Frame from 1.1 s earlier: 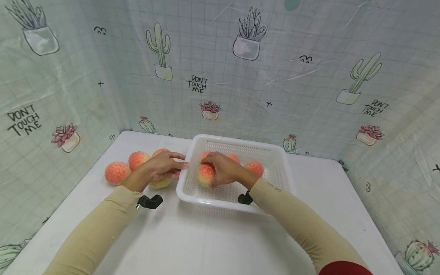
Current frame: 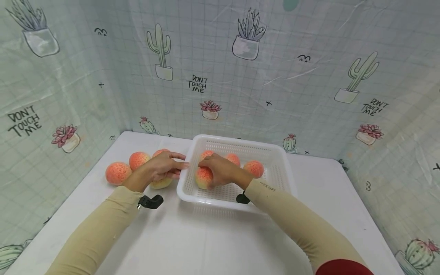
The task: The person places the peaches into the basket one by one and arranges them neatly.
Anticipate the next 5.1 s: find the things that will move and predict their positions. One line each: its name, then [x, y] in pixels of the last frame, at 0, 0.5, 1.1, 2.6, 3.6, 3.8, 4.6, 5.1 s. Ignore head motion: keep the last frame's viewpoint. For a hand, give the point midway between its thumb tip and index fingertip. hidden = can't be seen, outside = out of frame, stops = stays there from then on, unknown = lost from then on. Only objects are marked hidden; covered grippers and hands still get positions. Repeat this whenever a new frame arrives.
right hand: [201, 178] [201, 178] [206, 170] [261, 155] [296, 157] [294, 162] [291, 172] [291, 172]

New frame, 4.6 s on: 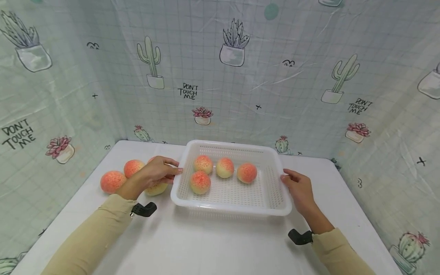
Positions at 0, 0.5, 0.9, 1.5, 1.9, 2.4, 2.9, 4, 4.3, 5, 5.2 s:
left hand: [181, 169] [180, 169] [172, 167] [151, 162] [130, 162] [109, 165] [108, 172] [107, 177] [104, 176] [107, 172] [105, 172]

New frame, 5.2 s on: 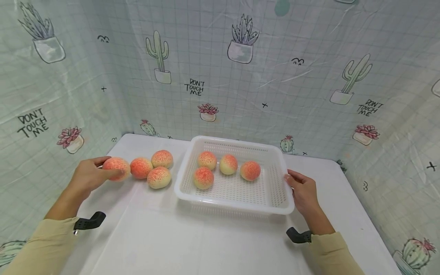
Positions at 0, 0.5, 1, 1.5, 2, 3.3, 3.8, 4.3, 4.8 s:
red and yellow peach: [116, 169] [121, 166] [130, 163] [142, 159] [159, 156] [192, 159] [204, 162] [213, 164] [220, 167]
left hand: [112, 164] [119, 161] [129, 158] [143, 155] [160, 154] [195, 159] [205, 162] [216, 164] [223, 167]

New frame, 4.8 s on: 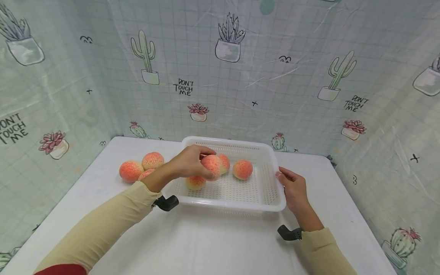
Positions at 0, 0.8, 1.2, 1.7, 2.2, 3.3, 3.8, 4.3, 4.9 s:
red and yellow peach: [211, 167] [217, 171] [217, 171] [217, 174] [217, 176] [217, 180] stops
left hand: [214, 167] [220, 172] [218, 172] [219, 176] [218, 176] [220, 180] [219, 172] [191, 156] [141, 157]

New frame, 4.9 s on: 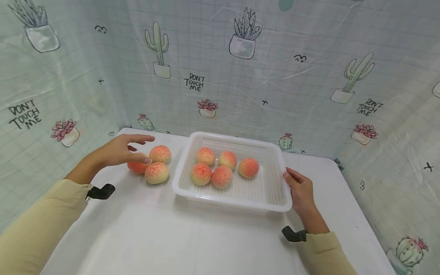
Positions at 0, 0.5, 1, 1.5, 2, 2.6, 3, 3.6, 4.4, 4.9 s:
red and yellow peach: [137, 165] [137, 165] [138, 162] [138, 163] [132, 159] [127, 156] [127, 154] [134, 152] [141, 153] [153, 156]
left hand: [151, 150] [130, 156] [137, 161] [139, 162] [133, 159] [128, 155] [128, 153] [136, 152] [142, 153] [154, 155]

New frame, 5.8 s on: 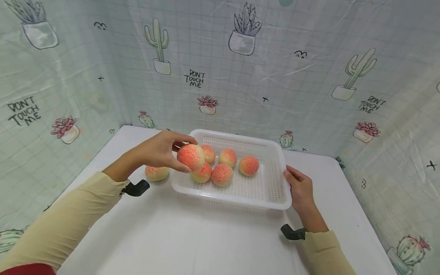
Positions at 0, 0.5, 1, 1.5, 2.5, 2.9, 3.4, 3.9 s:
red and yellow peach: [222, 175] [222, 175] [222, 175] [222, 175] [232, 176] stops
red and yellow peach: [191, 158] [207, 171] [209, 176] [210, 179] [215, 183] stops
left hand: [192, 160] [208, 173] [211, 179] [213, 181] [215, 184] [216, 185] [214, 182] [208, 172]

